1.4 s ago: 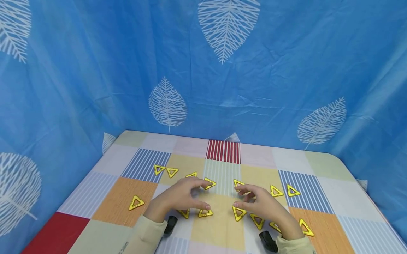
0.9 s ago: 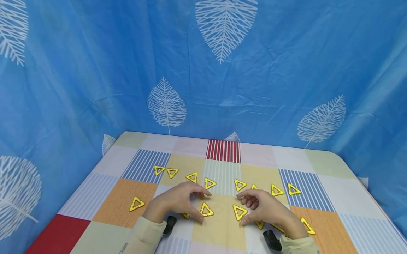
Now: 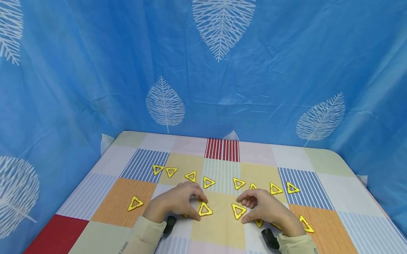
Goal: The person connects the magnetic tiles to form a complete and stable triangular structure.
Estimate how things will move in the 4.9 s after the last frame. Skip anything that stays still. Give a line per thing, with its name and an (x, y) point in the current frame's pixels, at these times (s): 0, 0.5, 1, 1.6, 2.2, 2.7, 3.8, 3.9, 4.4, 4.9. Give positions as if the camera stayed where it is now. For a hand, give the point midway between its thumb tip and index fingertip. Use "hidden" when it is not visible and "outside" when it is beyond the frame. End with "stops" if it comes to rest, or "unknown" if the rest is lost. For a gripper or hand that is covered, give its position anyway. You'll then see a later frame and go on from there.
yellow and red triangular magnetic tile: (205, 210) (215, 211) (218, 213) stops
yellow and red triangular magnetic tile: (238, 211) (238, 211) (238, 211) (238, 211) (237, 208) (236, 206) (229, 209) (229, 209) stops
left hand: (206, 213) (216, 212) (221, 214) (220, 214) (220, 213) (220, 213) (219, 215) (219, 215) (219, 217) (213, 205)
right hand: (239, 213) (240, 214) (240, 213) (240, 214) (238, 210) (237, 207) (230, 210) (229, 211) (226, 214) (225, 213)

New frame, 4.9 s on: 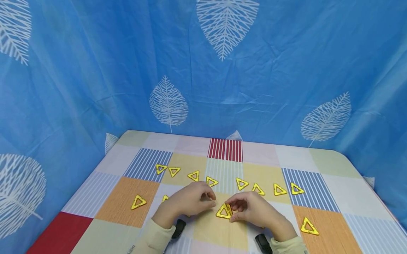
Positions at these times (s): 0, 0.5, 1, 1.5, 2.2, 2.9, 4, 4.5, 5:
yellow and red triangular magnetic tile: hidden (187, 209) (187, 209) (188, 207) (201, 202) (219, 205) (222, 206) stops
left hand: (216, 205) (191, 210) (187, 210) (189, 208) (203, 201) (221, 207) (225, 210) stops

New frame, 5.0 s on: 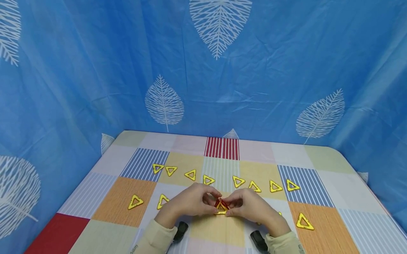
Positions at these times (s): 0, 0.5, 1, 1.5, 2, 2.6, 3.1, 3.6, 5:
yellow and red triangular magnetic tile: (254, 187) (254, 187) (254, 187) (254, 187) (254, 187) (252, 185) (238, 196) (231, 206) (225, 205)
right hand: (224, 209) (228, 205) (241, 193) (255, 188) (257, 190) (256, 188) (241, 198) (233, 208) (224, 211)

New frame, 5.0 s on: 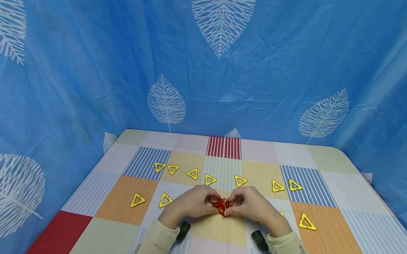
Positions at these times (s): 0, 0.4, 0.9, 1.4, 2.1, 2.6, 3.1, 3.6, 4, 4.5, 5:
yellow and red triangular magnetic tile: (220, 205) (221, 203) (222, 203) (228, 199) (242, 194) (246, 192) stops
yellow and red triangular magnetic tile: (225, 206) (225, 205) (226, 205) (232, 200) (246, 197) (250, 194) (253, 193) stops
yellow and red triangular magnetic tile: (219, 207) (220, 206) (221, 207) (227, 203) (241, 198) (245, 196) (248, 194) stops
yellow and red triangular magnetic tile: (227, 205) (227, 203) (229, 203) (235, 200) (248, 195) (253, 194) stops
yellow and red triangular magnetic tile: (165, 200) (165, 200) (165, 200) (165, 200) (170, 199) (199, 204) (216, 210) stops
left hand: (222, 208) (221, 207) (209, 200) (176, 199) (175, 201) (203, 204) (221, 211) (220, 213) (217, 214) stops
right hand: (226, 211) (224, 207) (223, 208) (230, 203) (243, 199) (248, 198) (251, 196) (252, 196) (263, 203) (262, 216) (261, 213)

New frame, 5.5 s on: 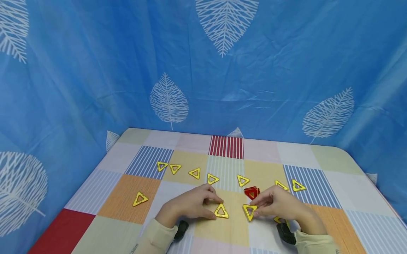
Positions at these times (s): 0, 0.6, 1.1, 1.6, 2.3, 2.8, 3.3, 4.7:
yellow and red triangular magnetic tile: (249, 211) (236, 209) (231, 210) (229, 209) (228, 210) (228, 210) hidden (226, 206)
yellow and red triangular magnetic tile: (195, 173) (195, 173) (195, 173) (195, 173) (195, 173) (196, 175) (198, 174) (223, 205)
left hand: (222, 212) (225, 213) (225, 213) (221, 211) (194, 174) (196, 177) (199, 174) (224, 207)
right hand: (253, 211) (239, 209) (234, 211) (229, 213) stops

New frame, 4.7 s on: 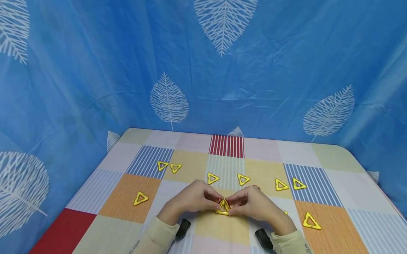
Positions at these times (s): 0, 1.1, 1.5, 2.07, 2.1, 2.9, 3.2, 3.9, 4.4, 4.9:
yellow and red triangular magnetic tile: (281, 186) (281, 186) (281, 186) (281, 186) (281, 186) (281, 185) (280, 185) (264, 177) (251, 185) (235, 198)
right hand: (228, 208) (228, 205) (239, 193) (276, 183) (278, 184) (285, 186) (285, 188) (268, 181) (255, 187) (239, 201)

